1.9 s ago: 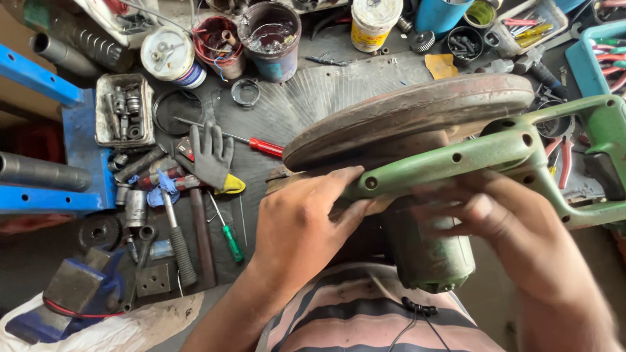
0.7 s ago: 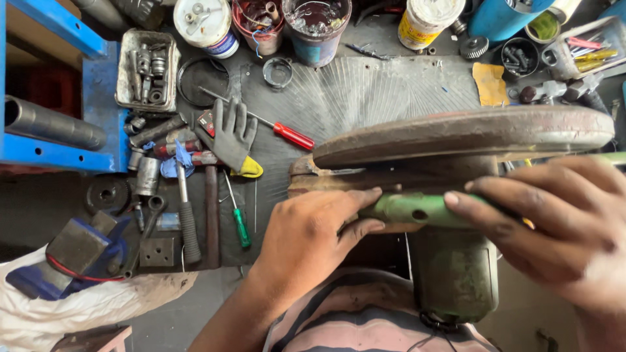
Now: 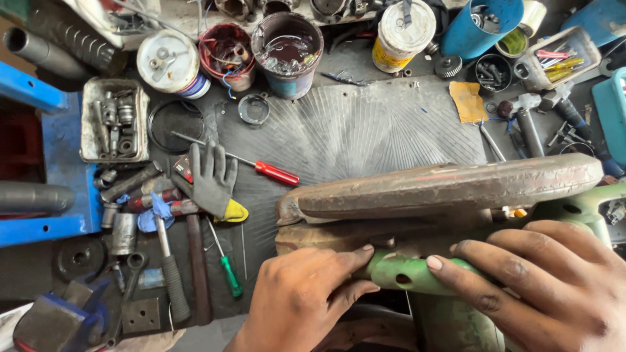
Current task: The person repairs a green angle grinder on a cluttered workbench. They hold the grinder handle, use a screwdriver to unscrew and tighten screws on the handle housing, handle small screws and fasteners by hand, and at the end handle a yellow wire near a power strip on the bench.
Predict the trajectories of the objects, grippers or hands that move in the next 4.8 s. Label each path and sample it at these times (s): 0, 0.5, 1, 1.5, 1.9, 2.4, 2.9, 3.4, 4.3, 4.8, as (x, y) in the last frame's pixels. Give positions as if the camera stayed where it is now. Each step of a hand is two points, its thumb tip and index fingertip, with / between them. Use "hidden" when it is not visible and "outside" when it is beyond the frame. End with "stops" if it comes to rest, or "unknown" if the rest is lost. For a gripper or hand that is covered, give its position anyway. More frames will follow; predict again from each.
green cut-off saw (grinder) with metal disc guard: (450, 235) (452, 225) (478, 222) (467, 245) (467, 245) (467, 245) (467, 245) (467, 245) (457, 268) (451, 261)
curved green carry handle: (465, 276) (461, 260) (441, 250) (462, 295) (545, 229) (483, 228) (468, 195) (462, 193) (411, 230) (407, 242)
left hand: (370, 290)/(367, 252) (372, 282)/(367, 241) (350, 259)/(330, 243) outside/(440, 306) (517, 253)/(491, 206) (390, 277)/(378, 214) (368, 243)/(363, 215) (386, 245)/(364, 216) (396, 267)/(373, 221) (387, 270)/(366, 231)
right hand: (482, 292)/(442, 258) (479, 276)/(439, 244) (464, 309)/(446, 248) outside (576, 266)/(596, 216) (578, 233)/(589, 200) (571, 204)/(562, 179) (554, 204)/(556, 179) (420, 253)/(396, 203) (430, 257)/(392, 211)

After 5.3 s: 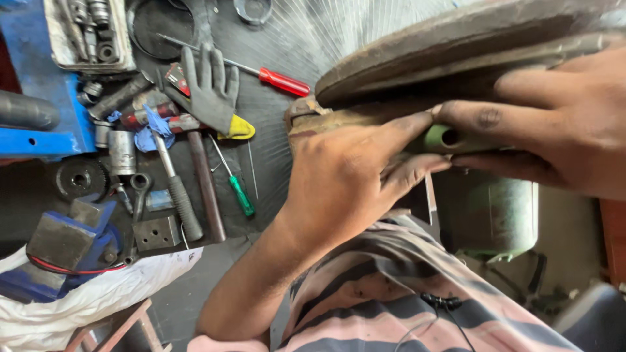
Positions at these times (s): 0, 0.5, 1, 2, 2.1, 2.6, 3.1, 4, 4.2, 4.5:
green cut-off saw (grinder) with metal disc guard: (479, 156) (500, 141) (514, 141) (527, 126) (527, 126) (527, 126) (527, 126) (475, 141) (470, 143) hidden
curved green carry handle: (465, 139) (549, 113) (537, 113) (553, 117) stops
small metal screw: hidden hidden hidden (485, 255) (479, 249) (314, 227) (340, 216) (452, 168) (452, 162) hidden
left hand: (440, 169)/(429, 115) (428, 158)/(424, 116) (421, 154)/(408, 114) (485, 240)/(522, 174) (473, 236)/(509, 181) (329, 235)/(335, 204) (328, 265)/(335, 238) (428, 168)/(448, 149) (422, 157)/(441, 139) (420, 172)/(438, 144)
right hand: (474, 163)/(437, 110) outside (625, 127)/outside (487, 222)/(494, 217) (500, 224)/(494, 219) outside outside unknown

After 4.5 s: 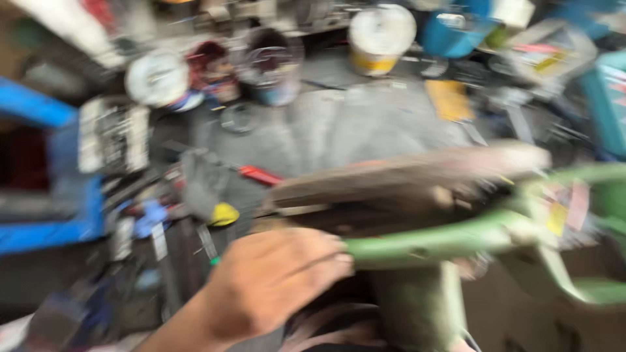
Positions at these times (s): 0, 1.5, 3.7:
left hand: (329, 281)/(337, 261) (315, 265)/(306, 251) outside

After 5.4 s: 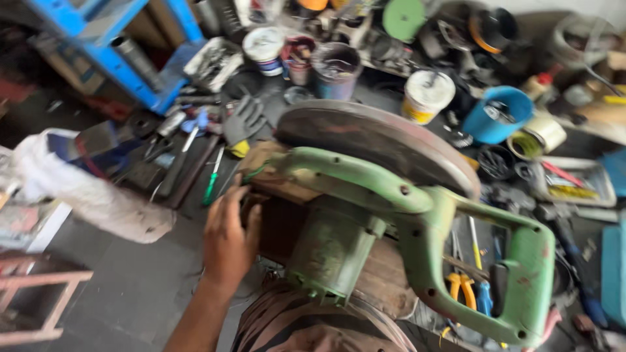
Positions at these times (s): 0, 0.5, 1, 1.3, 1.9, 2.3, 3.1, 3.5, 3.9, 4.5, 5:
screwdriver with green handle and yellow shaft: hidden hidden hidden hidden (36, 4) (178, 39) (157, 7) (173, 5) (216, 30) outside (237, 15)
left hand: (256, 207)/(245, 186) (236, 195)/(227, 177) (280, 188)/(289, 124) (350, 196)/(389, 141) outside outside outside outside outside outside outside

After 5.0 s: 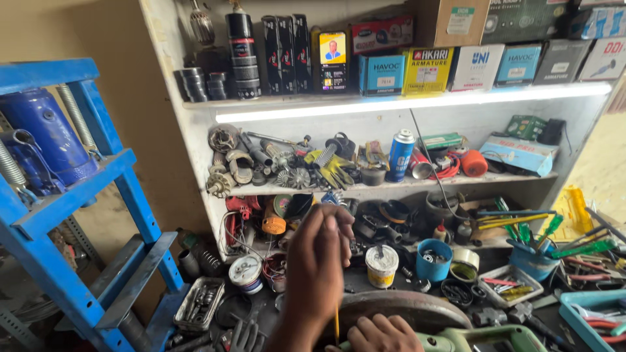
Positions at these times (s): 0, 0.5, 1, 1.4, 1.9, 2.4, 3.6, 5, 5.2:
screwdriver with green handle and yellow shaft: (335, 284) (332, 289) (325, 271) (335, 278) (321, 271) (338, 270) (343, 270) (341, 283) (338, 298)
left hand: (328, 223)/(342, 239) (317, 223)/(331, 238) (310, 216)/(322, 230) (317, 216)/(332, 245) (308, 210)/(316, 234) (325, 225)/(337, 246) (333, 230)/(344, 252) (326, 239)/(337, 262) (311, 258)/(314, 288)
right hand: (339, 346)/(362, 341) (334, 348)/(362, 342) (332, 349)/(363, 344) (333, 348)/(364, 343) (334, 351)/(362, 344) (334, 350)/(364, 346) outside/(360, 345) outside/(361, 347) outside/(360, 348)

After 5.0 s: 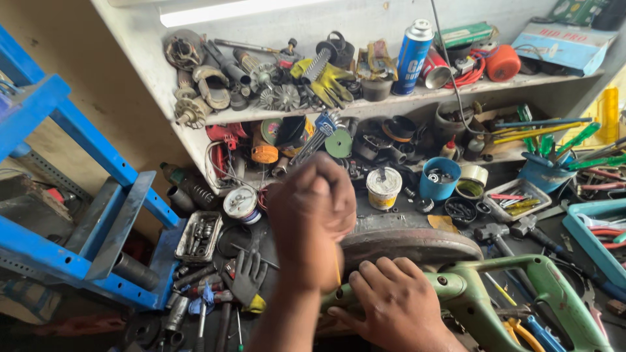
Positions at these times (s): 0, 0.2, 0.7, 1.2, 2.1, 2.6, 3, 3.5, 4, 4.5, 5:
screwdriver with green handle and yellow shaft: (335, 244) (332, 260) (322, 239) (326, 242) (324, 247) (326, 245) (322, 257) (328, 240) (333, 224) (358, 282) (437, 254)
left hand: (311, 188)/(328, 215) (292, 215)/(301, 246) (279, 203)/(298, 243) (305, 179)/(320, 215) (294, 186)/(311, 221) (281, 167)/(307, 211) (295, 220)/(320, 237) (345, 269)/(338, 281) (302, 175)/(317, 204) (238, 225)/(293, 247) (355, 197)/(389, 213)
right hand: (338, 314)/(361, 286) (334, 311)/(361, 287) (334, 311)/(356, 282) (337, 313)/(357, 283) (362, 276)/(356, 269) (360, 279)/(357, 270) (365, 280)/(357, 273) (369, 286)/(360, 277) (352, 299)/(358, 277) (439, 292)/(441, 270) (449, 289)/(447, 274)

